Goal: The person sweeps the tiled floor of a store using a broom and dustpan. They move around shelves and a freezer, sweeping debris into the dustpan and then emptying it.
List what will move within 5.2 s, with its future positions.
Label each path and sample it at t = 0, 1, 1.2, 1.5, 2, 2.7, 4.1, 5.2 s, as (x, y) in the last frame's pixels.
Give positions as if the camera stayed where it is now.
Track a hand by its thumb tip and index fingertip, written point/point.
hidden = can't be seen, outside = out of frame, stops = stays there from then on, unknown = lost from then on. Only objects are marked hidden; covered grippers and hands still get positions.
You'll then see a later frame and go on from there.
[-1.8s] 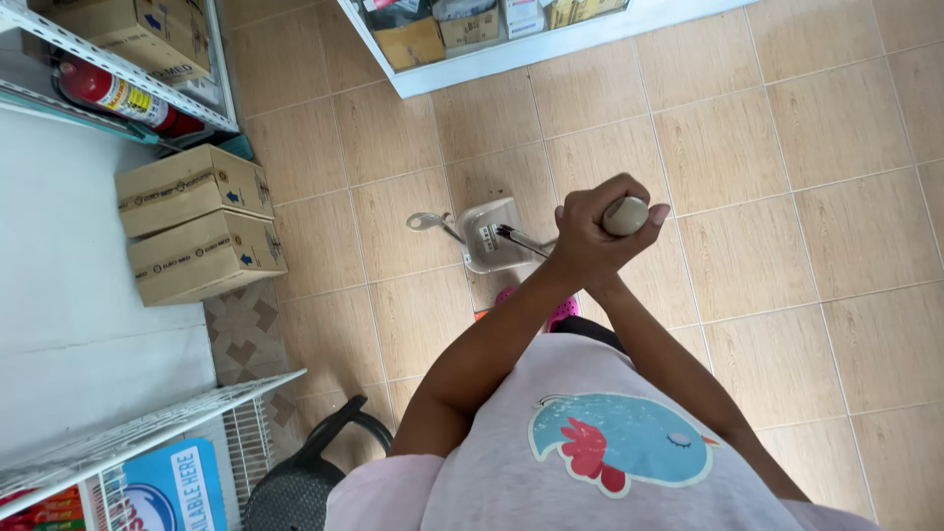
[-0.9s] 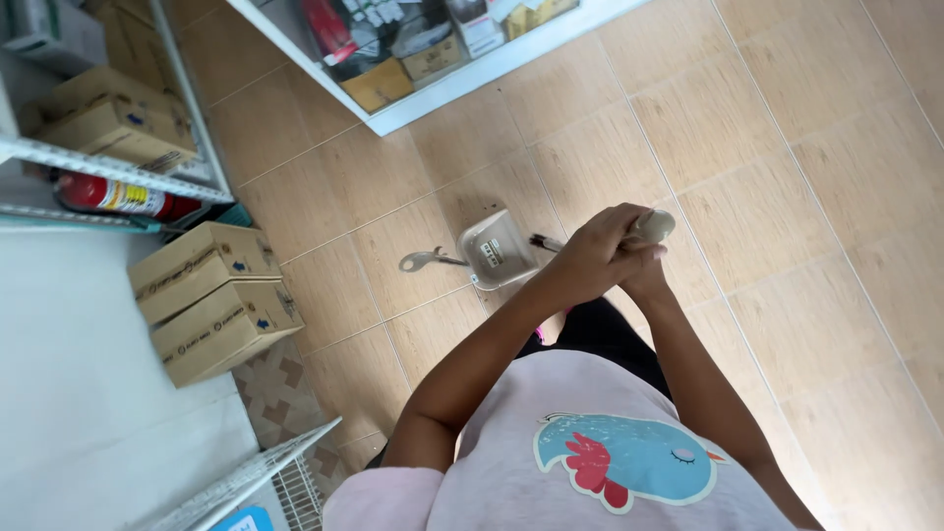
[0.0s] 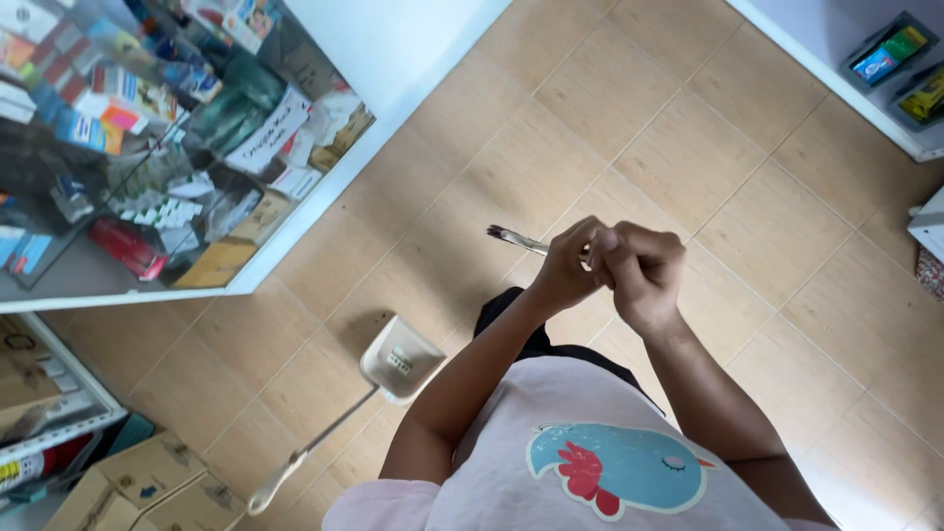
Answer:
long-handled beige broom: (543, 249) outside outside outside outside outside outside (696, 48)
left hand: (620, 258)/(607, 249) outside outside outside outside outside outside (710, 37)/(713, 27)
right hand: (607, 233)/(600, 267) outside outside outside outside outside outside (752, 3)/(733, 22)

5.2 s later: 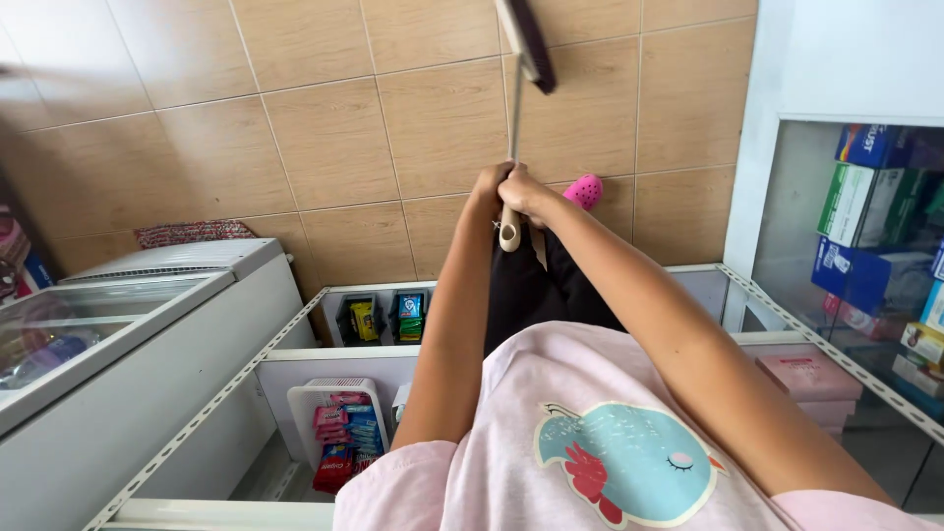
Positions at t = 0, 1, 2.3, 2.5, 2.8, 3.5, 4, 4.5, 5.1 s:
long-handled beige broom: (515, 130) (501, 181) outside outside outside outside outside outside outside
left hand: (515, 160)/(522, 174) (502, 208)/(512, 221) (588, 18)/(603, 31) outside outside outside outside outside outside
right hand: (506, 190)/(507, 176) (483, 237)/(479, 234) (575, 34)/(570, 23) outside outside outside outside outside outside

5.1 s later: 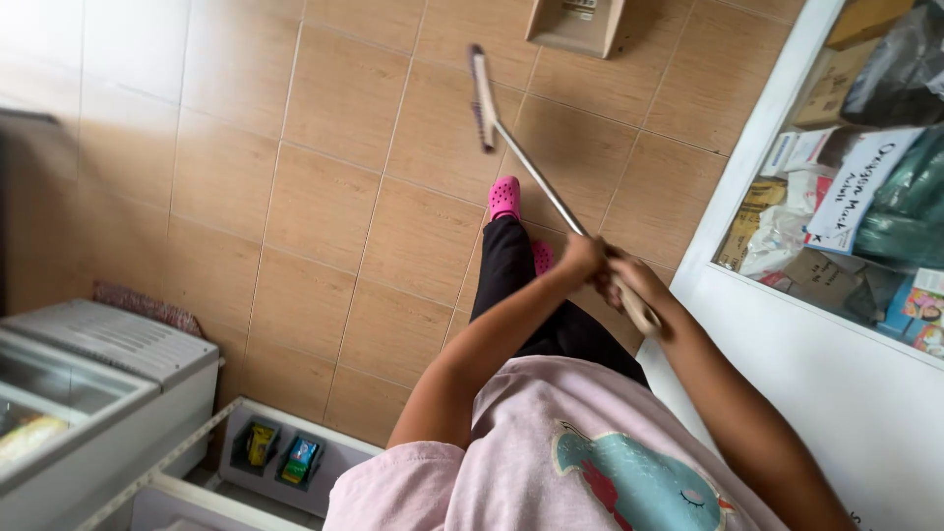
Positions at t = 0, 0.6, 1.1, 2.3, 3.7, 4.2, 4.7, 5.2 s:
long-handled beige broom: (546, 189) (593, 175) (466, 74) outside outside outside outside outside
beige dustpan with upright handle: (575, 22) (575, 22) (575, 22) (575, 22) outside outside outside (464, 121)
left hand: (598, 239)/(603, 253) (570, 209)/(573, 221) (505, 110)/(517, 133) outside outside (511, 7)/outside (493, 10)/outside outside
right hand: (606, 264)/(603, 274) (558, 213)/(552, 215) (518, 129)/(512, 121) outside (797, 54)/(811, 57) (635, 48)/(645, 42) outside outside

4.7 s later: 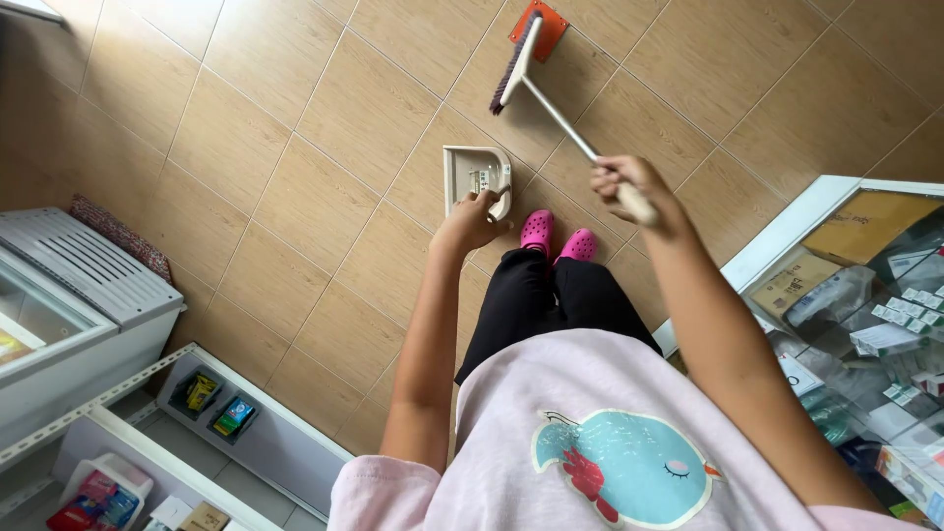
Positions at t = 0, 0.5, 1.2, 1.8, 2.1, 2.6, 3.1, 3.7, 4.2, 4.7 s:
long-handled beige broom: (568, 128) (769, 165) (700, 42) outside outside outside outside outside outside outside
left hand: (509, 226)/(495, 197) (785, 198)/(770, 222) (701, 94)/(711, 111) outside/(934, 140) (789, 45)/(780, 73) (934, 3)/(934, 18) outside outside outside outside
right hand: (597, 159)/(607, 167) (748, 228)/(746, 228) (714, 109)/(705, 114) outside outside outside outside outside outside outside

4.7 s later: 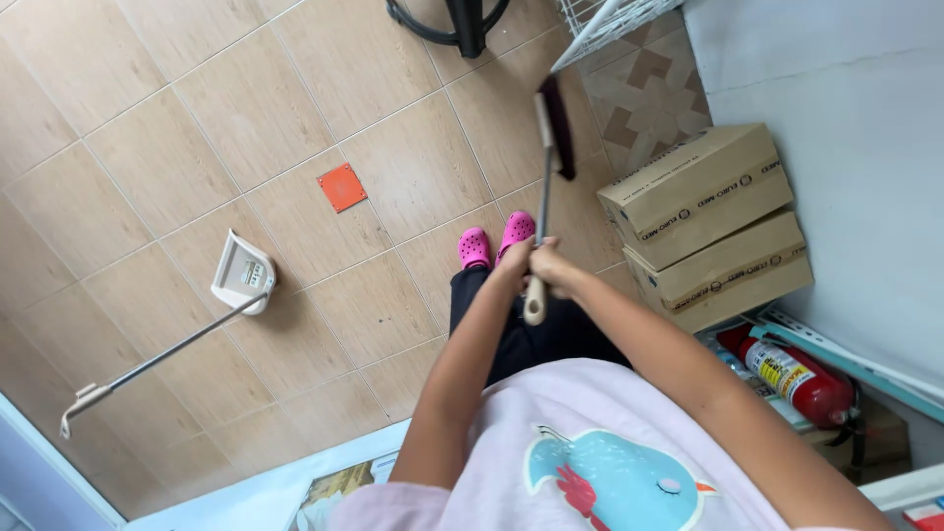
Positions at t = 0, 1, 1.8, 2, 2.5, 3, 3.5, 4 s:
long-handled beige broom: (544, 199) (511, 77) (368, 144) (348, 142) (268, 64) outside (197, 49) (351, 80)
left hand: (535, 235)/(554, 241) (511, 116)/(518, 103) (371, 185)/(384, 181) (369, 183)/(383, 184) (339, 123)/(324, 107) (256, 58)/(261, 66) (199, 97)/(222, 83) (370, 135)/(366, 144)
right hand: (531, 248)/(530, 249) (504, 121)/(504, 112) (361, 195)/(370, 196) (356, 187)/(362, 189) (333, 143)/(328, 125) (226, 59)/(224, 73) (135, 95)/(132, 96) (326, 135)/(321, 147)

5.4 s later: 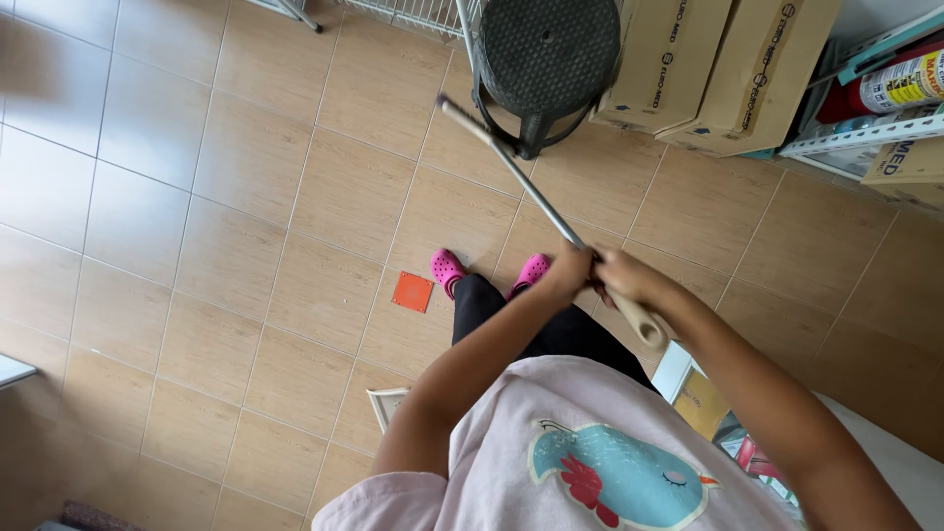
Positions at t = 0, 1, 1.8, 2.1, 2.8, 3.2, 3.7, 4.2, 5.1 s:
long-handled beige broom: (546, 207) (587, 174) (444, 188) (341, 196) (368, 100) (398, 87) (378, 82) (326, 66) (250, 159)
black plastic stool: (546, 62) (561, 27) (545, 14) stops
left hand: (597, 248)/(597, 244) (620, 205)/(624, 212) (444, 231)/(450, 222) (368, 235)/(371, 223) (385, 176)/(394, 171) (395, 170)/(395, 153) (376, 132)/(387, 127) (318, 136)/(321, 127) (279, 195)/(296, 206)
right hand: (598, 270)/(578, 258) (620, 232)/(610, 219) (433, 241)/(453, 223) (354, 249)/(365, 229) (356, 180)/(364, 166) (371, 159)/(387, 143) (377, 111)/(368, 135) (330, 121)/(346, 108) (273, 203)/(279, 211)

